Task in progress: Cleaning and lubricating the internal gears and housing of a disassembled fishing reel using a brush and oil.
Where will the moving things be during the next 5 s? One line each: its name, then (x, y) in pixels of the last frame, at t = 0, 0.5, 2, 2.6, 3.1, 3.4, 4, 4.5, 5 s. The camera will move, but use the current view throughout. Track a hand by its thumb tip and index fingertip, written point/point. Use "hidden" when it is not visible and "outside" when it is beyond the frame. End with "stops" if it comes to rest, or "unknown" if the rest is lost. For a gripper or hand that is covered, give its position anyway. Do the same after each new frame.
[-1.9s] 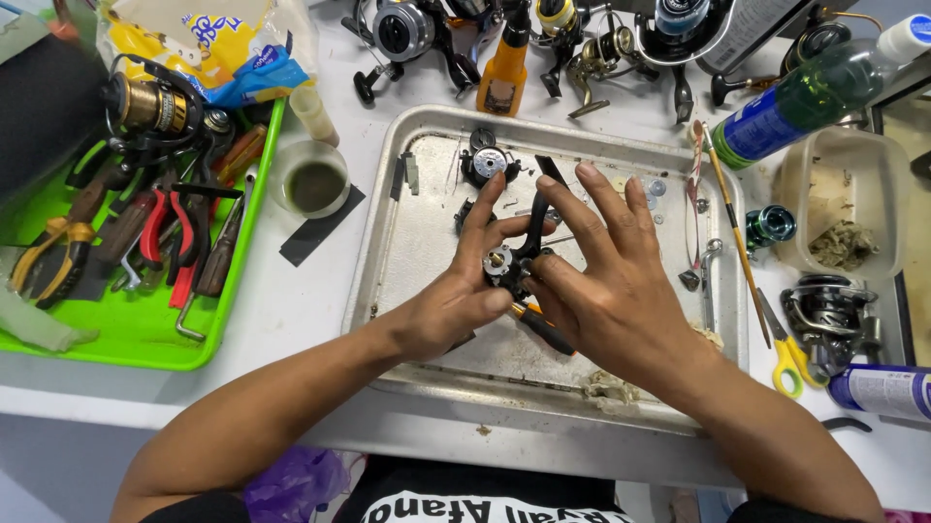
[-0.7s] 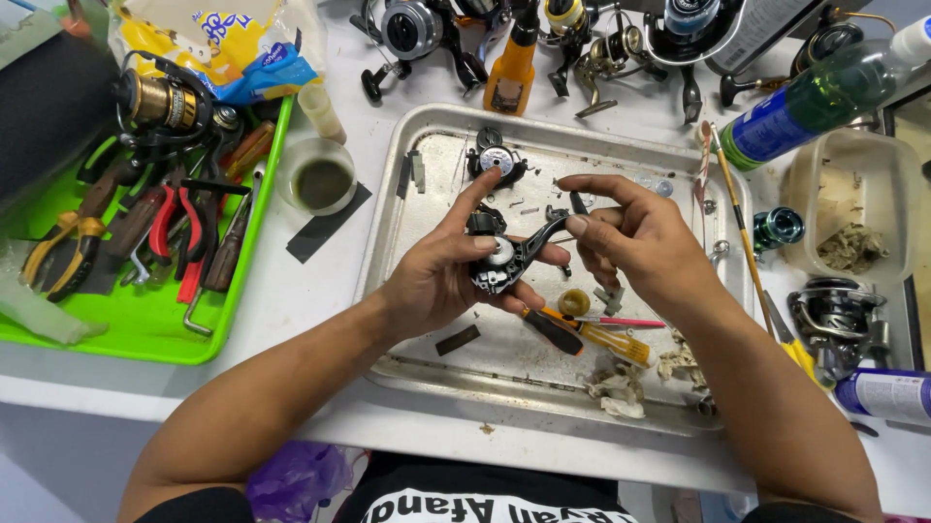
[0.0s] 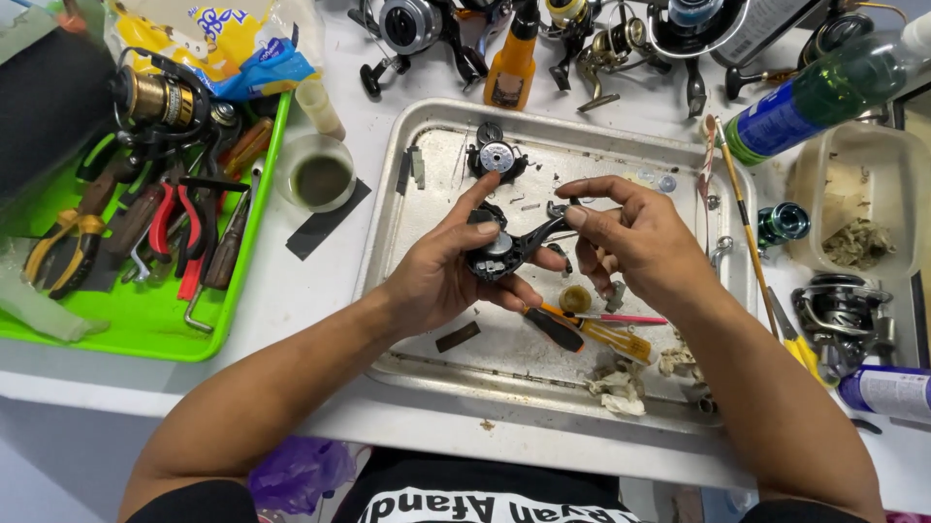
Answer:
black fishing reel body: (505, 251) (514, 251) (509, 242) (460, 209) (459, 242) (449, 259) (454, 281) (448, 281) (384, 239)
pink-handled brush: (621, 318) (621, 318) (621, 318) (621, 318) (621, 318) (621, 318) (617, 321) (618, 270) (581, 292)
left hand: (495, 226)/(506, 176) (489, 276)/(502, 167) (458, 189)/(509, 188) (405, 147)/(462, 178) (419, 165)/(479, 218) (423, 181)/(469, 237) (446, 198)/(474, 266) (428, 189)/(471, 259) (299, 134)/(404, 202)
right hand: (567, 216)/(558, 197) (570, 209)/(561, 178) (578, 210)/(576, 162) (650, 166)/(626, 190) (625, 267)/(638, 273) (620, 251)/(627, 231) (626, 327)/(613, 316) (629, 292)/(630, 278) (600, 324)/(566, 290)

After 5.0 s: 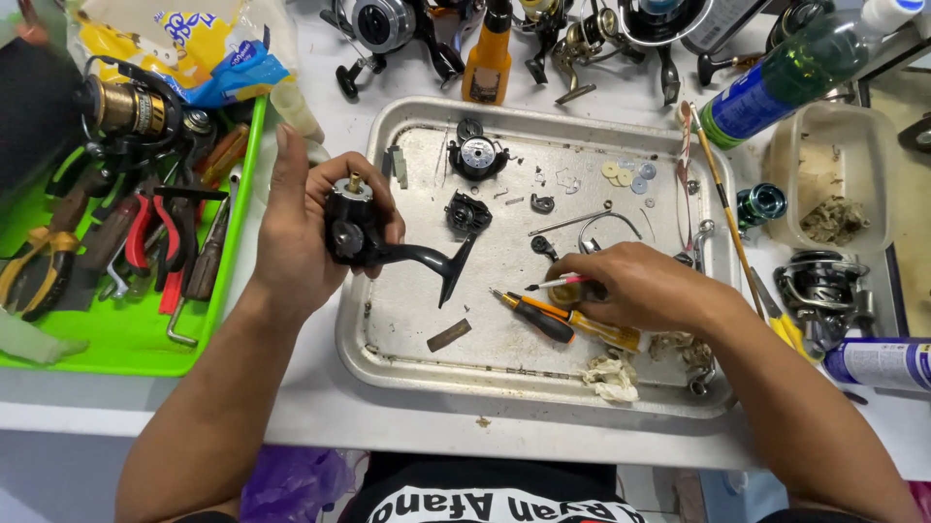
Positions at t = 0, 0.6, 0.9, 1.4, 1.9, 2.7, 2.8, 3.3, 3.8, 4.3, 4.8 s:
black fishing reel body: (367, 237) (383, 249) (432, 277) (446, 295) (431, 278) (404, 252) (402, 254) (411, 269) (413, 270) (412, 272) (436, 296)
pink-handled brush: (567, 280) (557, 188) (541, 165) (448, 163) (430, 158) (380, 130) (383, 133) (399, 138) (402, 141) (399, 140) (439, 169)
orange oil bottle with black nozzle: (489, 60) (489, 60) (489, 60) (489, 60) (484, 62) (602, 157) (582, 204) (574, 224) (573, 221) (576, 216) (542, 49)
small yellowish grease cap: (564, 293) (497, 252) stops
left hand: (272, 134)/(385, 199) (309, 140)/(404, 203) (401, 174)/(456, 255) (465, 225)/(490, 235) (434, 203)/(458, 215) (395, 170)/(426, 182) (393, 169)/(424, 182) (410, 183)/(439, 197) (413, 185)/(444, 199) (409, 186)/(443, 199) (448, 214)/(475, 235)
right hand: (588, 312)/(553, 281) (557, 224)/(550, 192) (539, 184)/(526, 200) (447, 175)/(431, 176) (487, 100)/(510, 54) (598, 180)/(606, 137) (615, 216)/(597, 178) (605, 226)/(583, 195) (603, 221)/(582, 192) (609, 221)/(586, 187) (532, 86)/(542, 40)

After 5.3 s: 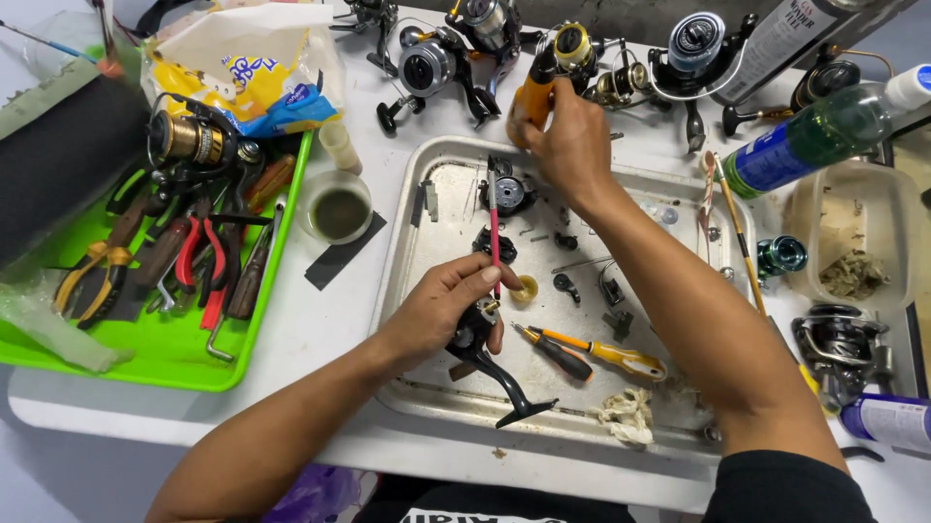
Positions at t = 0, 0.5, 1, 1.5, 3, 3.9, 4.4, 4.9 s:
black fishing reel body: (476, 344) (481, 355) (466, 355) (469, 366) (468, 369) (469, 368) (469, 367) (478, 355)
pink-handled brush: (493, 230) (503, 239) (572, 261) (560, 274) (557, 278) (559, 273) (577, 263) (579, 288)
left hand: (498, 272)/(516, 291) (505, 279)/(530, 291) (503, 287)/(508, 283) (511, 309)/(524, 281) (511, 321)/(528, 285) (511, 321)/(527, 285) (507, 316)/(529, 277) (486, 272)/(527, 241)
right hand: (517, 124)/(543, 95) (503, 271)/(488, 249) (563, 261)/(558, 252) (546, 276)/(539, 269) (537, 280)/(534, 275) (541, 278)/(535, 273) (577, 260)/(569, 254) (605, 276)/(586, 277)

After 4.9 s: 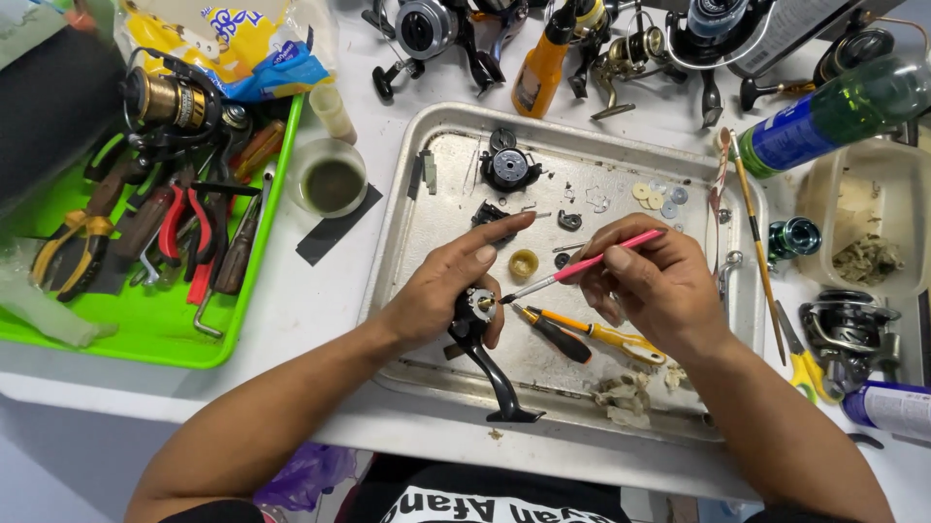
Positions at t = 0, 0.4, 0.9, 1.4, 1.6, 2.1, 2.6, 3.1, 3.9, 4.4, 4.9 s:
black fishing reel body: (474, 334) (474, 335) (474, 336) (464, 315) (452, 303) (457, 310) (458, 315) (471, 335) (477, 373) stops
pink-handled brush: (582, 266) (573, 266) (580, 269) (637, 218) (593, 233) (581, 275) (611, 238) (656, 204) (617, 244) stops
thin steel reel shaft: hidden hidden hidden (589, 246) (589, 246) (589, 246) (585, 247) (614, 224) (552, 256) (565, 257) (563, 263)
left hand: (484, 247)/(529, 215) (485, 246)/(530, 215) (483, 246)/(528, 214) (471, 228)/(512, 199) (449, 212)/(495, 184) (451, 216)/(503, 191) (458, 221)/(506, 200) (483, 249)/(518, 247) (529, 307)/(537, 330) (535, 311)/(537, 338) (534, 313)/(535, 337)
right hand: (611, 254)/(590, 254) (604, 254)/(582, 252) (609, 262)/(588, 259) (663, 227)/(640, 216) (635, 257)/(611, 246) (589, 289)/(589, 271) (609, 253)/(605, 232) (611, 244)/(613, 229) (610, 249)/(595, 242) (613, 246)/(606, 223) (617, 246)/(611, 223)

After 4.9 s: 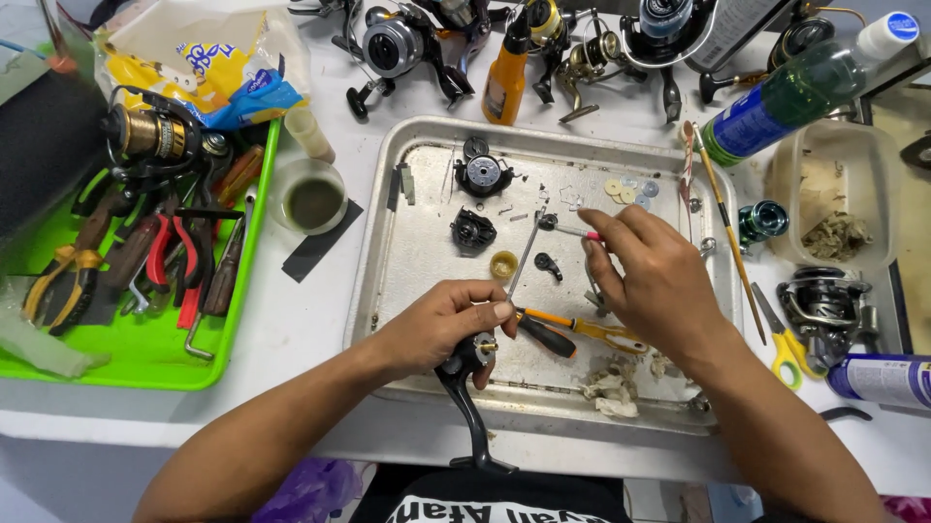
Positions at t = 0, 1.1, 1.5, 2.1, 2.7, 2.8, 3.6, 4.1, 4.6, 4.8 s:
black fishing reel body: (464, 372) (463, 375) (463, 375) (464, 378) (464, 378) (463, 378) (445, 345) (451, 355) (455, 358) (460, 366)
pink-handled brush: (591, 235) (588, 252) (587, 248) (594, 240) (589, 252) (599, 239) (545, 236) (541, 256) (542, 260) (544, 264)
thin steel reel shaft: (524, 256) (526, 262) (524, 265) (525, 269) (528, 269) (527, 268) (475, 215) (487, 225) (492, 229) (501, 237)
left hand: (510, 309)/(514, 333) (513, 317)/(507, 336) (515, 320)/(506, 333) (517, 322)/(508, 333) (519, 323)/(501, 333) (518, 323)/(502, 333) (473, 266)/(484, 283) (482, 277)/(494, 294) (490, 281)/(502, 297) (500, 290)/(509, 302)
right hand: (585, 240)/(579, 218) (589, 254)/(585, 231) (591, 250)/(590, 227) (593, 246)/(595, 223) (593, 253)/(594, 227) (605, 244)/(608, 218) (555, 236)/(556, 231) (553, 256)/(550, 243) (521, 263)/(507, 255) (496, 284)/(487, 273)

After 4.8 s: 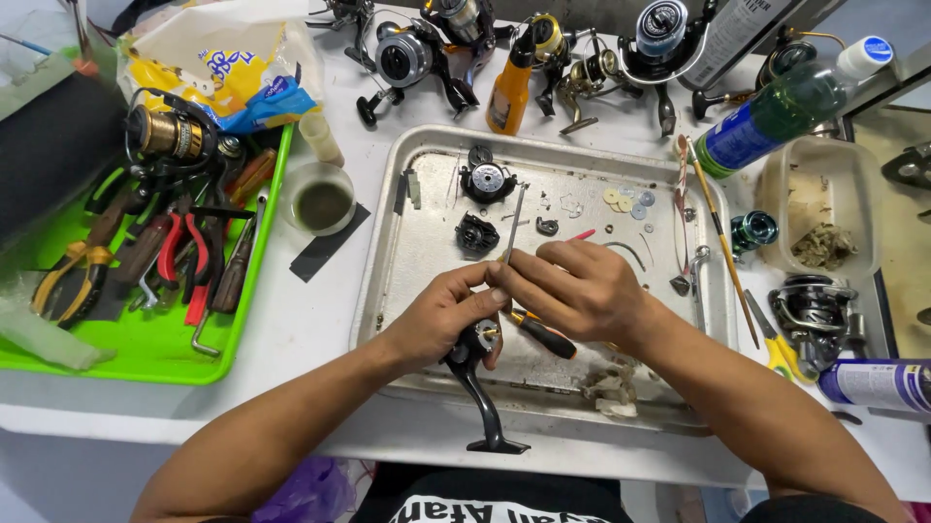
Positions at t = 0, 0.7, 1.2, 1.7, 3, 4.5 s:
black fishing reel body: (468, 359) (481, 346) (479, 340) (484, 338) (516, 335) (530, 336)
thin steel reel shaft: (515, 228) (577, 282) (549, 286) (546, 282) stops
left hand: (508, 285)/(517, 297) (493, 265)/(512, 313) (492, 265)/(511, 313) (493, 266)/(511, 312) (499, 293)/(524, 283) (494, 366)/(531, 268)
right hand: (505, 278)/(496, 268) (625, 261)/(600, 262) (595, 263)/(575, 268) (579, 260)/(565, 262) (561, 238)/(563, 272) (554, 243)/(547, 265)

